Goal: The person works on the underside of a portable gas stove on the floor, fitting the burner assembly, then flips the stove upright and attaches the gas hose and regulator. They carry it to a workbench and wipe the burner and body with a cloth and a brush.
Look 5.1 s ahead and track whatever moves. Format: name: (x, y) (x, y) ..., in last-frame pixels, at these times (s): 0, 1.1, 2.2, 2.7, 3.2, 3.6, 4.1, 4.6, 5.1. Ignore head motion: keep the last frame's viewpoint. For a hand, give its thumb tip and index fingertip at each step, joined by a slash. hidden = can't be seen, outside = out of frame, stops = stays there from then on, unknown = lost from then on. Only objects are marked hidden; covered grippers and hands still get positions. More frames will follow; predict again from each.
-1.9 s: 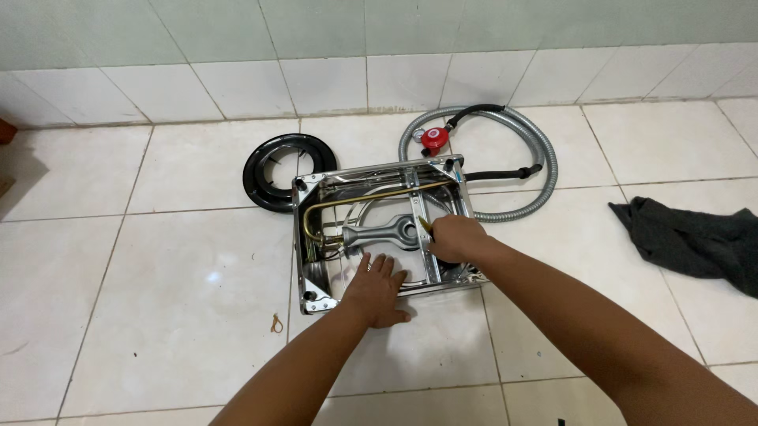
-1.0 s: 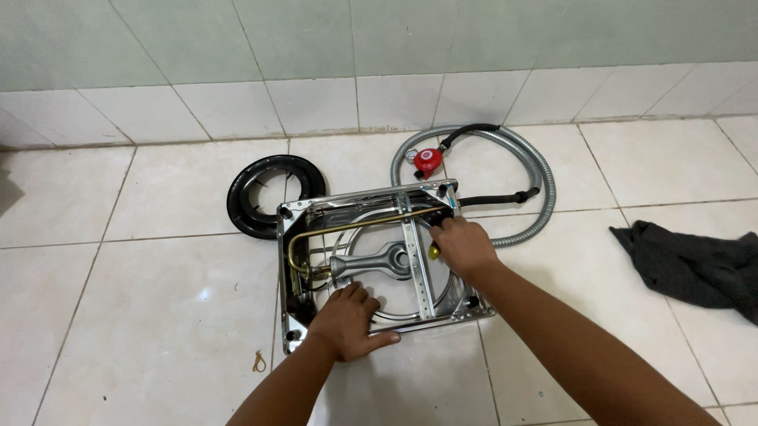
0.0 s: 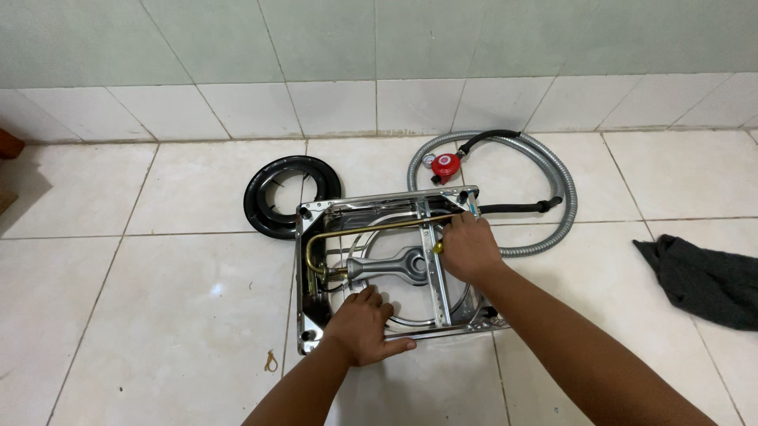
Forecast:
brush with red and yellow handle: (447, 237) (461, 260) (443, 187) (373, 177) (336, 178) (334, 183) (350, 184) (348, 207) (336, 214)
left hand: (414, 345)/(389, 307) (413, 336)/(387, 308) (315, 251)/(291, 218) (298, 255)/(285, 230) (306, 251)/(295, 224) (306, 252)/(295, 224) (305, 252)/(293, 225) (301, 253)/(289, 229) (300, 255)/(287, 227)
right hand: (449, 248)/(455, 239) (456, 257)/(464, 261) (434, 196)/(432, 183) (367, 176)/(373, 177) (329, 178)/(337, 183) (327, 179)/(335, 182) (346, 183)/(352, 183) (343, 204)/(349, 202) (335, 224)/(336, 218)

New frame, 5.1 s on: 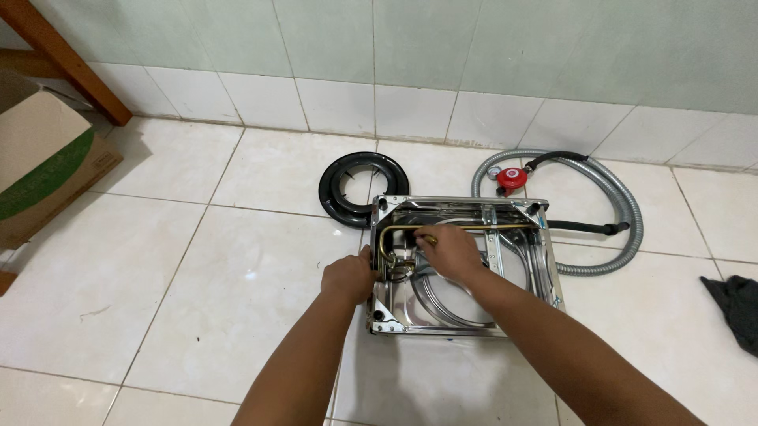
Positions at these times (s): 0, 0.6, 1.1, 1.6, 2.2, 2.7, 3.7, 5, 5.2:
brush with red and yellow handle: (418, 238) (420, 282) (407, 284) (402, 269) (404, 282) (402, 254) (439, 216) (475, 239) (474, 273)
left hand: (378, 275)/(365, 247) (380, 273)/(365, 250) (373, 286)/(358, 280) (366, 280)/(359, 279) (371, 284)/(356, 282) (372, 282)/(357, 280) stops
right hand: (418, 248)/(417, 242) (417, 277)/(416, 274) (409, 289)/(406, 284) (400, 267)/(396, 266) (399, 278)/(404, 278) (396, 247)/(400, 248) (432, 211)/(436, 214) (468, 238)/(475, 237) (467, 255)/(477, 258)

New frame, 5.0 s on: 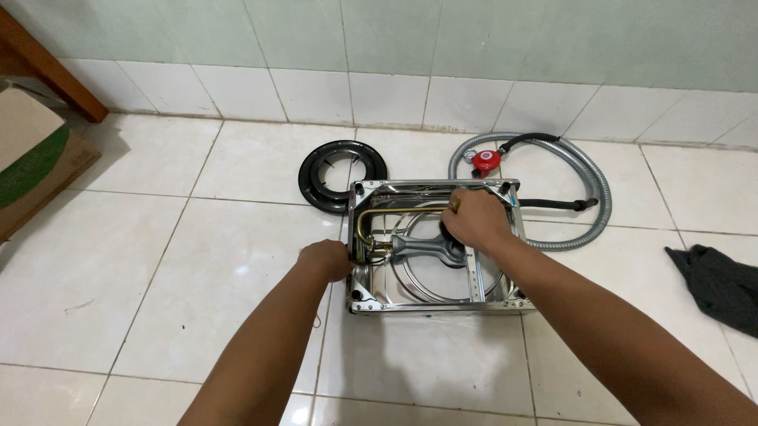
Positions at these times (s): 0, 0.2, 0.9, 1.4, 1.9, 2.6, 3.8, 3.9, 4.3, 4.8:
brush with red and yellow handle: (452, 219) (452, 252) (405, 230) (376, 225) (382, 227) (430, 203) (405, 201) (422, 201) (477, 197) (470, 218)
left hand: (351, 269)/(341, 265) (351, 265)/(344, 262) (344, 263)/(336, 228) (349, 256)/(337, 229) (353, 255)/(341, 234) (355, 259)/(340, 235) (363, 258)/(351, 234) (364, 260)/(350, 241) (376, 242)/(372, 198) (406, 241)/(419, 220)
right hand: (446, 218)/(452, 217) (445, 234)/(455, 237) (404, 239)/(403, 230) (374, 234)/(376, 227) (386, 238)/(382, 221) (436, 196)/(430, 199) (404, 206)/(405, 204) (421, 203)/(422, 202) (478, 196)/(480, 198) (472, 212)/(470, 215)

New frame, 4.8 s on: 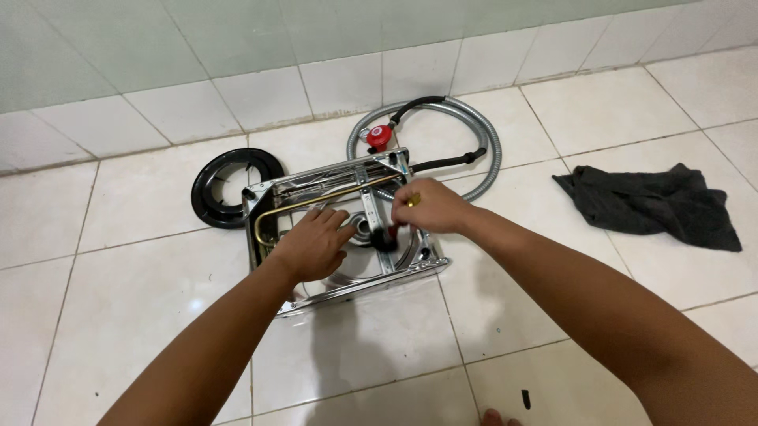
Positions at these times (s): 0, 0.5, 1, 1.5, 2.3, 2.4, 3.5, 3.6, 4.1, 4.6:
brush with red and yellow handle: (397, 222) (457, 225) (428, 195) (426, 180) (436, 234) (441, 262) (385, 287) (348, 274) (408, 238) (433, 266)
left hand: (338, 258)/(348, 233) (417, 256)/(403, 208) (422, 267)/(393, 210) (419, 275)/(377, 222) (338, 248)/(322, 236) (327, 262)/(310, 252) (319, 294)/(312, 295) (322, 295)/(315, 296) (315, 293)/(297, 292) (352, 291)/(338, 259)
right hand: (396, 216)/(396, 219) (465, 216)/(458, 221) (438, 211)/(431, 206) (435, 205)/(427, 200) (427, 231)/(438, 232) (431, 243)/(441, 248) (354, 262)/(372, 263) (342, 252)/(348, 270) (394, 210)/(408, 226) (406, 248)/(424, 250)

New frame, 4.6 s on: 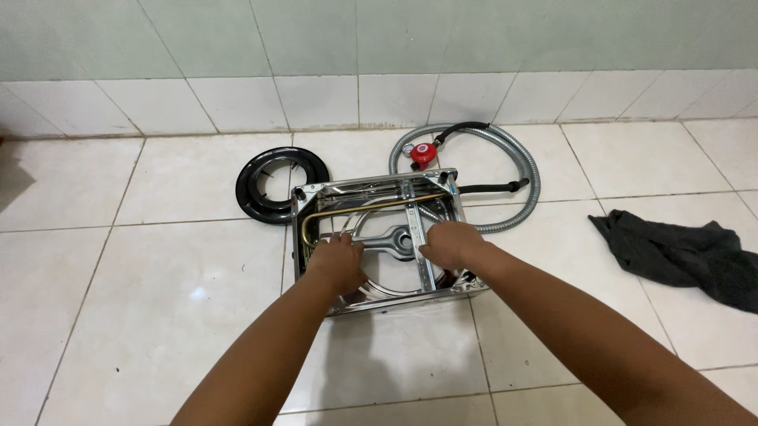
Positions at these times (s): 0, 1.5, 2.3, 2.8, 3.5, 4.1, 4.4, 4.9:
brush with red and yellow handle: (447, 270) (414, 200) (340, 212) (359, 206) (404, 207) (400, 213) (360, 223) (440, 228)
left hand: (364, 281)/(354, 249) (321, 252)/(307, 231) (311, 254)/(298, 217) (309, 254)/(294, 218) (313, 256)/(298, 218) (311, 255)/(300, 217) (311, 258)/(298, 218) (311, 267)/(303, 226)
right hand: (423, 248)/(440, 253) (413, 202)/(418, 197) (339, 221)/(336, 206) (354, 216)/(354, 207) (400, 217)/(398, 207) (398, 225)/(397, 215) (365, 240)/(358, 223) (440, 251)/(435, 231)

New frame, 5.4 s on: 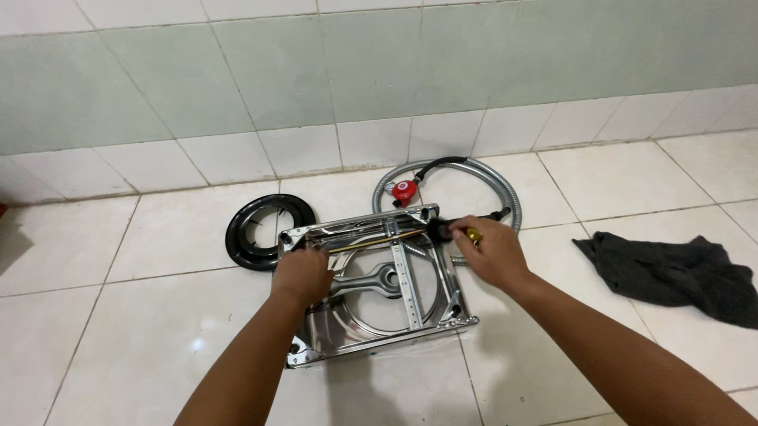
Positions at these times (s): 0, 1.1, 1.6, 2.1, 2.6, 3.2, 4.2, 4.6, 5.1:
portable steel gas stove: (372, 284) (372, 284) (372, 284) (372, 284) (372, 284) (372, 284) (389, 227) (338, 221) (381, 239)
brush with red and yellow handle: (456, 233) (507, 215) (473, 202) (460, 166) (462, 222) (541, 216) (531, 252) stops
left hand: (330, 275)/(317, 267) (409, 274)/(407, 229) (412, 272)/(409, 226) (409, 275)/(406, 230) (410, 276)/(407, 230) (412, 280)/(408, 236) (264, 237)/(244, 223) (294, 231)/(284, 237) (340, 254)/(331, 266)
right hand: (454, 235)/(453, 230) (513, 189)/(507, 209) (469, 192)/(470, 206) (466, 162)/(462, 166) (460, 227)/(461, 224) (528, 219)/(540, 223) (446, 205)/(448, 201) (390, 211)/(393, 206) (464, 261)/(480, 256)

